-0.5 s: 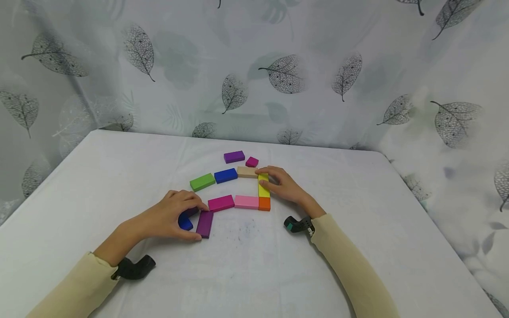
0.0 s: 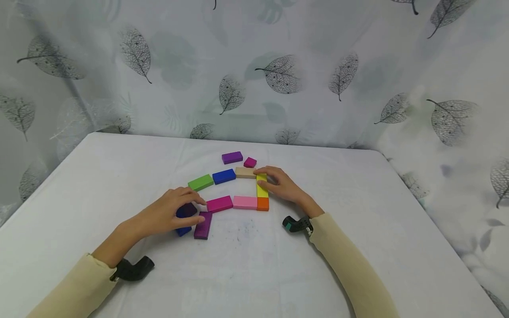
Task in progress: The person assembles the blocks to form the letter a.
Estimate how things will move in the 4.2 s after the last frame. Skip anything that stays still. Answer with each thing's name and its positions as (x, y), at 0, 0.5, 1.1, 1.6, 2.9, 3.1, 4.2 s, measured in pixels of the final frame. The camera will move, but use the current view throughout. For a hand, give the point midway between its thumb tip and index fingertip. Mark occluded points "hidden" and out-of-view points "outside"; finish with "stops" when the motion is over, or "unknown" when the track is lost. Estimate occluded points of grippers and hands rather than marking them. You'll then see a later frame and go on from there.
left hand: (205, 214) (207, 197) (219, 176) (226, 177) (215, 175) (211, 178) (206, 186)

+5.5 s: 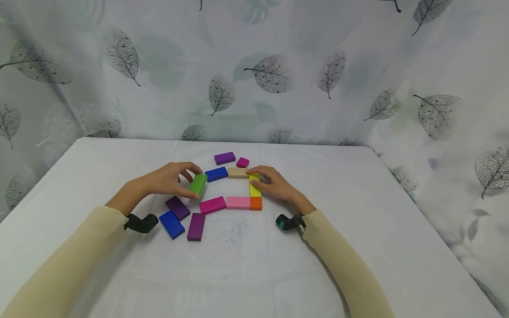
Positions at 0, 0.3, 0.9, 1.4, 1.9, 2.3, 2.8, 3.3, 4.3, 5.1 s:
green rectangular block: (198, 185) (201, 188) (212, 198) (220, 204) (231, 212) (241, 219) (253, 225) (252, 227) (257, 221) (258, 219)
left hand: (202, 186) (206, 188) (217, 199) (225, 206) (236, 214) (246, 221) (258, 228) stops

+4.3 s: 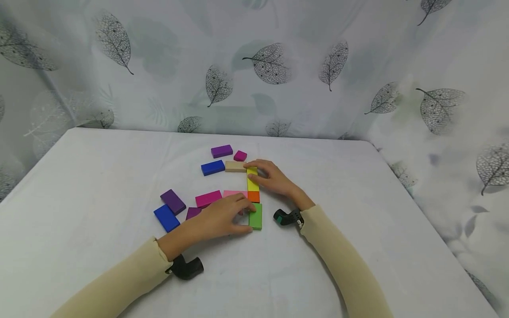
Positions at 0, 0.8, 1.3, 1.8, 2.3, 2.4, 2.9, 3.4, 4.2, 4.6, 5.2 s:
blue rectangular block: (166, 218) (166, 218) (166, 218) (166, 218) (166, 218) (166, 218) (166, 218) (166, 218) (156, 232) (152, 235) (145, 237)
left hand: (255, 222) (256, 222) (251, 222) (239, 221) (223, 223) (217, 223) (189, 220) (170, 221) (166, 225) (165, 227) (164, 231)

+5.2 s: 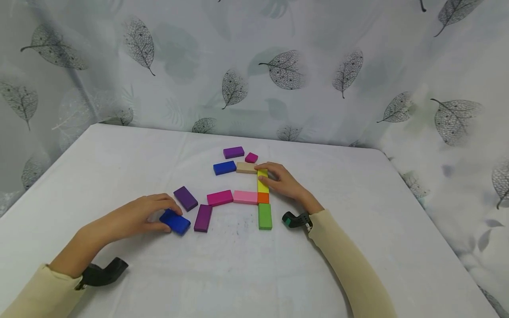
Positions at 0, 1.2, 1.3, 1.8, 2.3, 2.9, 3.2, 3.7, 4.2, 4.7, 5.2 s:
blue rectangular block: (175, 222) (192, 237) (193, 238) (202, 250) (206, 253) (218, 250) (219, 247) (218, 243) stops
left hand: (178, 225) (195, 240) (196, 242) (204, 253) (207, 255) (213, 252) (215, 249) (214, 246) (213, 245) (212, 243) (202, 224)

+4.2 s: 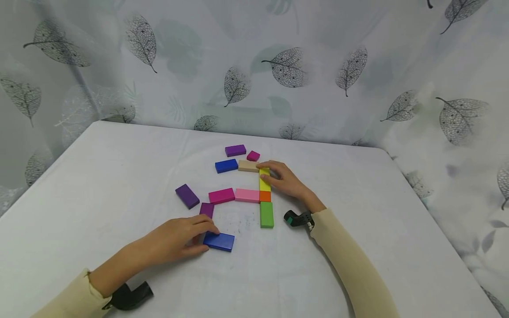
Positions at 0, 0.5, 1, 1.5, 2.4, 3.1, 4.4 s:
left hand: (214, 244) (213, 241) (204, 223) (195, 207) (189, 200) (188, 202) (194, 198)

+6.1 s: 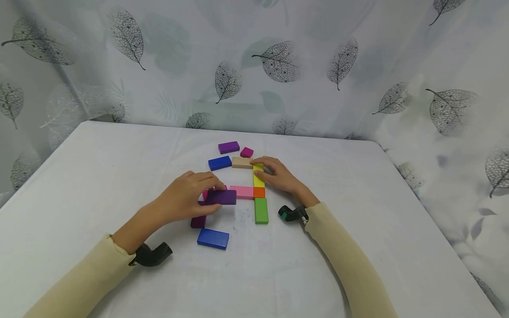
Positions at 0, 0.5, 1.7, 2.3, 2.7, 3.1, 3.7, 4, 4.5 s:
dark violet rectangular block: (221, 197) (234, 196) (248, 221) (248, 236) (246, 238) (244, 241) stops
left hand: (224, 199) (237, 199) (250, 224) (252, 239) (251, 241) (249, 243) (244, 240) (228, 241) (219, 244)

